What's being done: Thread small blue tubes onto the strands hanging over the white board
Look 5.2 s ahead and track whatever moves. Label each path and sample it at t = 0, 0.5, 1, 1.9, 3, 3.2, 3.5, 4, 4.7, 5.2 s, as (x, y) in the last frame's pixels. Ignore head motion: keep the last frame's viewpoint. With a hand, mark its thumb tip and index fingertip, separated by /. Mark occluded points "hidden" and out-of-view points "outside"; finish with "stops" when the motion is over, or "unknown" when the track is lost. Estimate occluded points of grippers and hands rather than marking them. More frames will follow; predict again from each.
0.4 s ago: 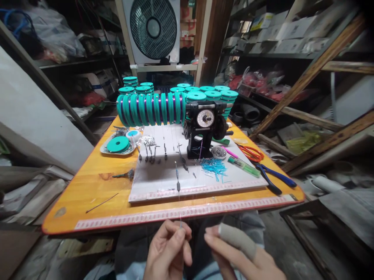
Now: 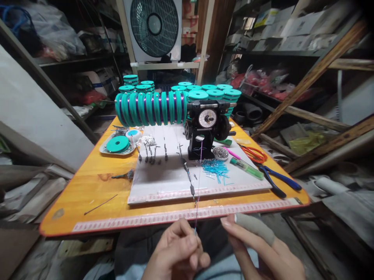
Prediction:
fishing line strand with dark weights: (192, 189) (188, 187) (186, 176) (190, 177) (202, 191) (177, 200) (192, 177) (195, 195) (199, 187) (197, 197)
small blue tube: (195, 232) (188, 228) hidden hidden (210, 244) hidden hidden hidden hidden hidden
left hand: (197, 237)/(191, 246) (187, 229)/(185, 245) (188, 233)/(200, 239) (188, 241)/(209, 240) (204, 242)/(208, 256) (191, 248)/(211, 260) (185, 234)/(197, 238) (198, 235)/(187, 247) (197, 237)/(200, 252) (195, 235)/(200, 247)
right hand: (237, 234)/(224, 227) (208, 224)/(192, 218) (195, 207)/(181, 209) (195, 219)/(186, 230) (247, 270)/(224, 261) (213, 250)/(205, 259) (198, 212)/(189, 220) (204, 241)/(218, 263) (212, 221)/(202, 223) (200, 230)/(200, 243)

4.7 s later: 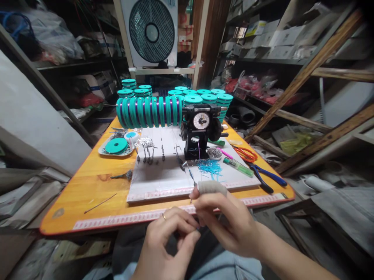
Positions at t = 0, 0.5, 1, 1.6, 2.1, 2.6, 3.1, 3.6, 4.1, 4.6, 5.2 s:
fishing line strand with dark weights: (193, 182) (192, 191) (190, 191) (193, 188) (195, 187) (190, 191) (193, 181) (194, 190) (187, 191) (199, 188) (193, 187)
small blue tube: hidden hidden hidden hidden hidden hidden hidden hidden (194, 229) (191, 225) (187, 221)
left hand: (191, 227)/(194, 239) (190, 226)/(194, 235) (194, 229)/(191, 241) (193, 227)/(192, 242) (188, 225)/(197, 233) (194, 228)/(189, 244) (191, 233)/(203, 242) (195, 229)/(195, 243) (192, 229)/(190, 244) (190, 231)/(197, 243) (177, 227)/(186, 229)
right hand: (204, 211)/(195, 212) (193, 218)/(193, 230) (205, 236)/(212, 244) (203, 220)/(196, 221) (196, 215)/(192, 223) (200, 240)/(205, 242) (196, 206)/(192, 208) (200, 234)/(200, 244) (204, 237)/(205, 245) (202, 228)/(198, 238) (200, 229)/(188, 218)

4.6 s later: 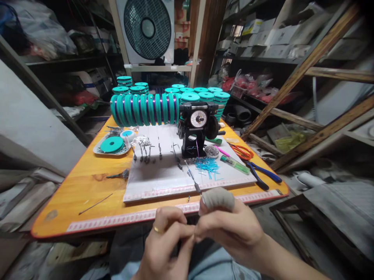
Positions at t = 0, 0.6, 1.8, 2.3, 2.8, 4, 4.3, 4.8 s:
fishing line strand with dark weights: (196, 187) (190, 186) (188, 183) (188, 184) (184, 184) (184, 184) (183, 185) (188, 182)
small blue tube: (188, 224) (185, 219) (191, 212) (190, 217) (187, 217) stops
left hand: (187, 230)/(195, 241) (174, 226)/(184, 228) (192, 202)/(191, 209) (191, 208)/(193, 211) (192, 215)/(189, 213) (188, 212)/(184, 217) (188, 213)/(184, 217) (184, 217)/(188, 213)
right hand: (200, 226)/(195, 237) (198, 227)/(185, 217) (199, 212)/(196, 214) (197, 214)/(194, 216) (194, 217)/(191, 219) (192, 215)/(190, 215) (191, 215)/(189, 215) (192, 216)/(184, 209)

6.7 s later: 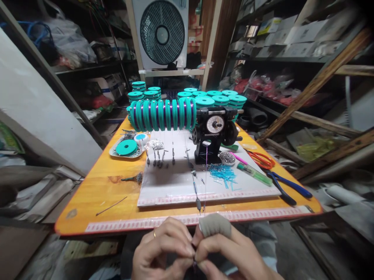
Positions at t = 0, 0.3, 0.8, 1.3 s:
fishing line strand with dark weights: (198, 203) (201, 203) (201, 204) (182, 208)
small blue tube: (195, 263) (198, 258) (198, 261) (164, 267)
left hand: (194, 264)/(196, 260) (197, 254)/(198, 257) (184, 233)/(184, 236) (117, 205)/(111, 196)
right hand: (201, 259)/(201, 266) (207, 253)/(205, 258) (209, 256)/(208, 264) (173, 258)/(167, 270)

